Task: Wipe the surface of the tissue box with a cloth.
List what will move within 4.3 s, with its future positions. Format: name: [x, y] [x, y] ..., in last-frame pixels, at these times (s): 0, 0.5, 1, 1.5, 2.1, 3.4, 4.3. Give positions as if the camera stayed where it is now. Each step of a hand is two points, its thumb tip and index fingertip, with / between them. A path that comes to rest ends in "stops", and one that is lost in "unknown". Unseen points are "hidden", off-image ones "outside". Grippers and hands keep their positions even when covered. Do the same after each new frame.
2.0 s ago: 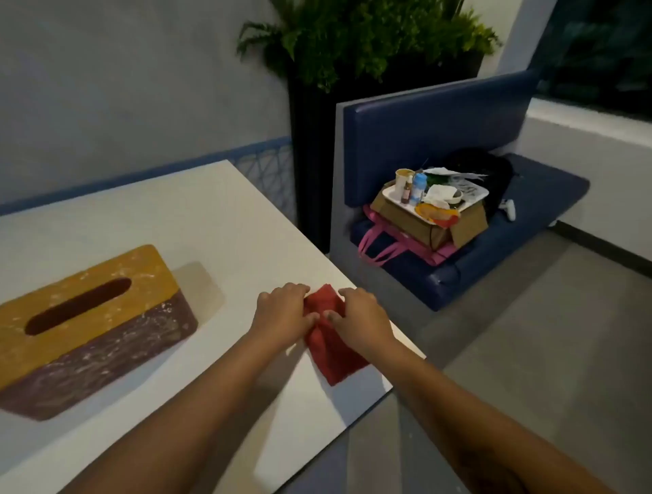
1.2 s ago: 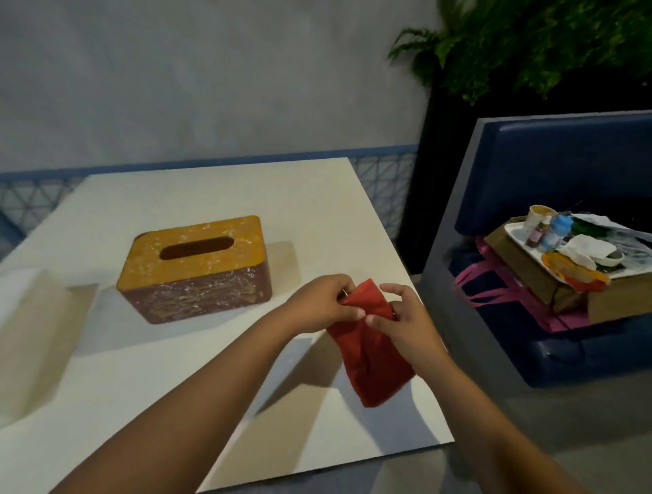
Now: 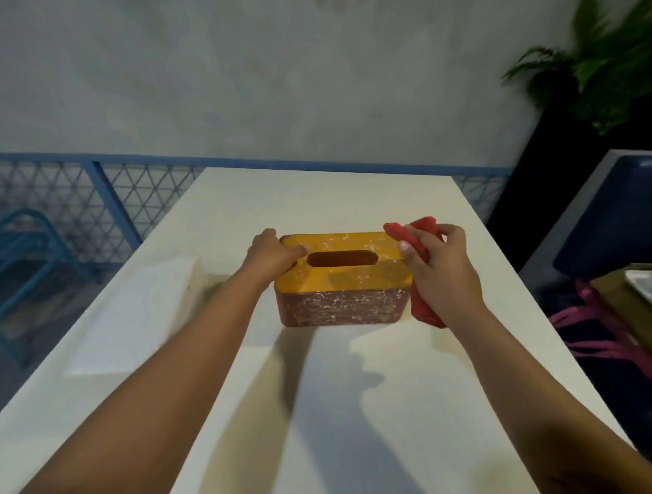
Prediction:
red cloth: [418, 267] [401, 285] [416, 294] [406, 305] [403, 302] [407, 279] [367, 251]
left hand: [309, 245]/[274, 232] [314, 254]/[289, 241] [311, 252]/[284, 234] stops
right hand: [403, 238]/[409, 226] [381, 256]/[385, 244] [399, 267]/[397, 253] [381, 280]/[379, 269] [384, 273]/[381, 261] [389, 247]/[392, 245] [359, 238]/[361, 232]

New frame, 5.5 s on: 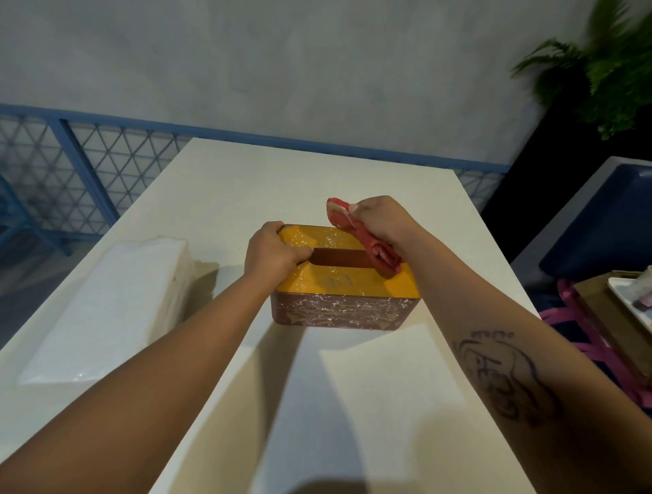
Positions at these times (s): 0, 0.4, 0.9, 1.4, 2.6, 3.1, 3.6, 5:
red cloth: [367, 238] [408, 272] [369, 278] [345, 274] [350, 269] [350, 258] [354, 255] [386, 324]
left hand: [310, 247]/[283, 221] [314, 247]/[284, 221] [311, 248]/[283, 221] [310, 249]/[286, 224] [307, 251]/[280, 221] [309, 249]/[281, 220] [309, 249]/[290, 226] [327, 252]/[334, 225]
right hand: [351, 201]/[349, 221] [388, 218]/[385, 236] [344, 233]/[343, 236] [325, 230]/[322, 226] [329, 230]/[332, 228] [331, 219]/[336, 224] [324, 222]/[322, 225] [386, 270]/[386, 271]

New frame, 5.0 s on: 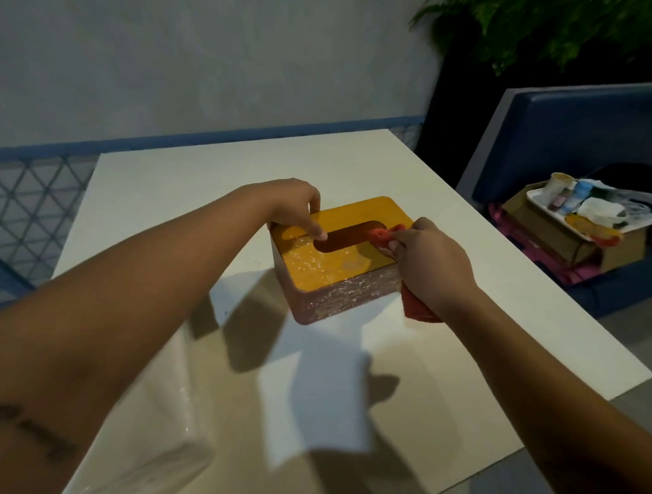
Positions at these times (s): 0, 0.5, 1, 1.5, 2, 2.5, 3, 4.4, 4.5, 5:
red cloth: [410, 285] [404, 289] [392, 315] [347, 332] [332, 321] [317, 293] [324, 295] [388, 302] [368, 312] [426, 279]
left hand: [326, 236]/[319, 208] [325, 237]/[319, 209] [325, 237]/[319, 210] [325, 237]/[320, 210] [324, 236]/[320, 213] [311, 227]/[317, 214] [314, 233]/[318, 217] [326, 238]/[321, 211] stops
right hand: [396, 236]/[391, 237] [386, 238]/[385, 243] [353, 257]/[344, 261] [305, 283]/[302, 272] [298, 282]/[291, 261] [290, 267]/[281, 241] [278, 243]/[278, 239] [358, 238]/[368, 249] [342, 247]/[344, 251] [396, 224]/[417, 238]

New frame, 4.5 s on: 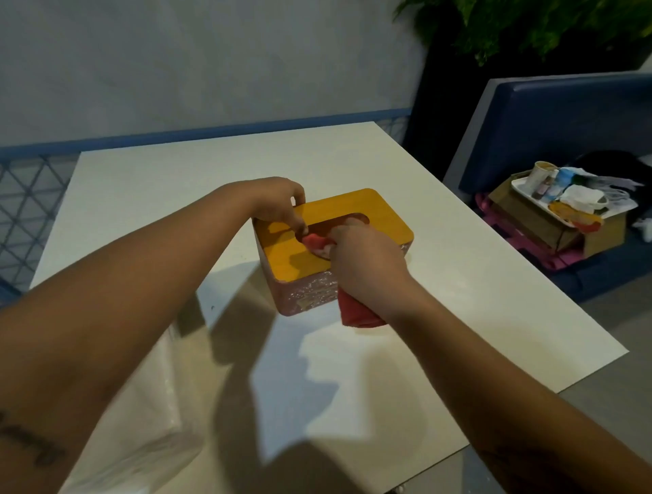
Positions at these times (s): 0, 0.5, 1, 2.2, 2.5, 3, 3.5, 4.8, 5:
red cloth: [351, 300] [408, 266] [343, 310] [300, 295] [303, 297] [404, 303] [419, 271] [362, 321] [386, 294]
brown tissue box base: [330, 277] [334, 275] [333, 275] [337, 272] [335, 273] [334, 277] [343, 269] stops
left hand: [307, 231]/[305, 206] [308, 231]/[304, 203] [308, 230]/[304, 204] [302, 225]/[302, 209] [302, 230]/[305, 210] [308, 229]/[308, 200] [319, 240]/[318, 228] stops
right hand: [323, 237]/[326, 241] [377, 213]/[399, 226] [305, 251]/[306, 253] [271, 240]/[270, 234] [267, 243]/[265, 246] [353, 256]/[354, 268] [389, 219]/[384, 229] [355, 272]/[344, 257] [388, 253]/[375, 238]

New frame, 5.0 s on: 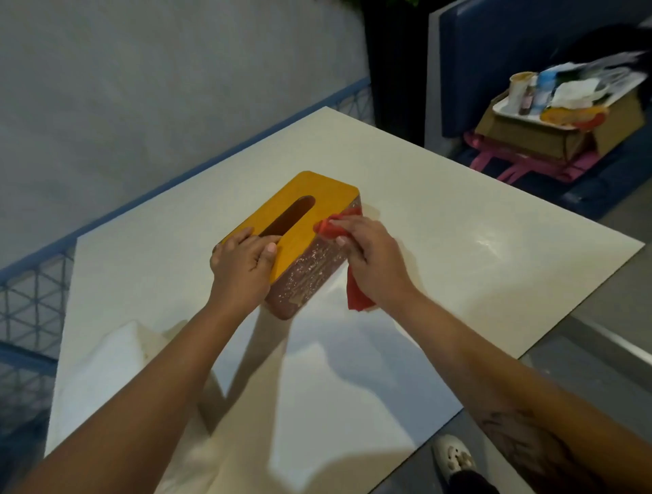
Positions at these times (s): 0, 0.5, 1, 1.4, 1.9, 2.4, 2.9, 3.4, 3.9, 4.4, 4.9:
red cloth: [352, 273] [328, 288] [318, 309] [345, 271] [366, 281] [360, 290] [362, 263] [336, 287] [353, 291] [352, 290] [361, 293]
left hand: [270, 240]/[280, 233] [280, 244]/[283, 238] [282, 245]/[283, 237] [283, 244]/[284, 235] [280, 245]/[282, 236] [279, 246]/[282, 236] [280, 245]/[282, 236] [277, 243]/[281, 237] [287, 252]/[280, 239] stops
right hand: [338, 233]/[325, 223] [338, 247]/[330, 231] [326, 263]/[315, 258] [362, 235]/[355, 227] [363, 245]/[359, 253] [369, 251]/[366, 255] [387, 230]/[381, 229] [359, 253]/[353, 253] [372, 250]/[363, 253] [369, 250]/[361, 252] [390, 261]/[378, 240]

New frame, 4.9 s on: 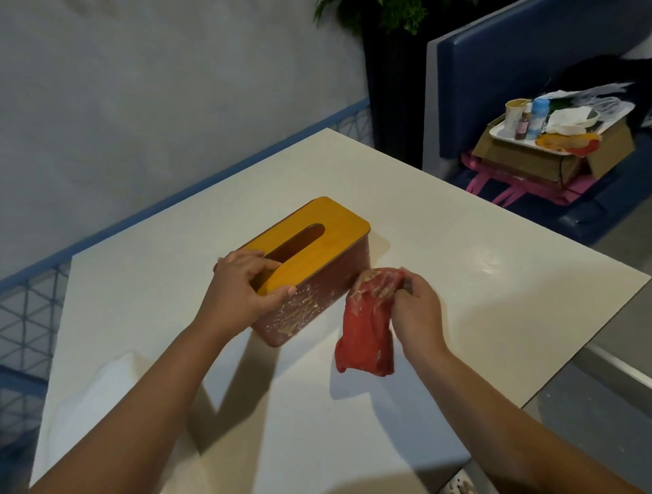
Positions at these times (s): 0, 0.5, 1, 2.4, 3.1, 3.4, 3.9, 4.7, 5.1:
yellow slotted tissue box lid: [293, 245] [288, 242] [285, 234] [284, 242] [286, 248] [287, 251] [292, 259] [278, 256] [276, 223]
left hand: [294, 285]/[282, 260] [292, 285]/[279, 260] [281, 261]/[263, 241] [215, 271]/[213, 263] [223, 272]/[214, 269] [231, 266]/[215, 267] [262, 269]/[207, 254] [194, 258]/[213, 263] [201, 282]/[209, 275]
right hand: [397, 290]/[385, 268] [329, 207]/[353, 223] [317, 184]/[326, 193] [326, 191]/[326, 187] [311, 218]/[332, 202] [308, 226]/[334, 205] [310, 237]/[316, 199] [267, 245]/[245, 221] [254, 212]/[225, 189]

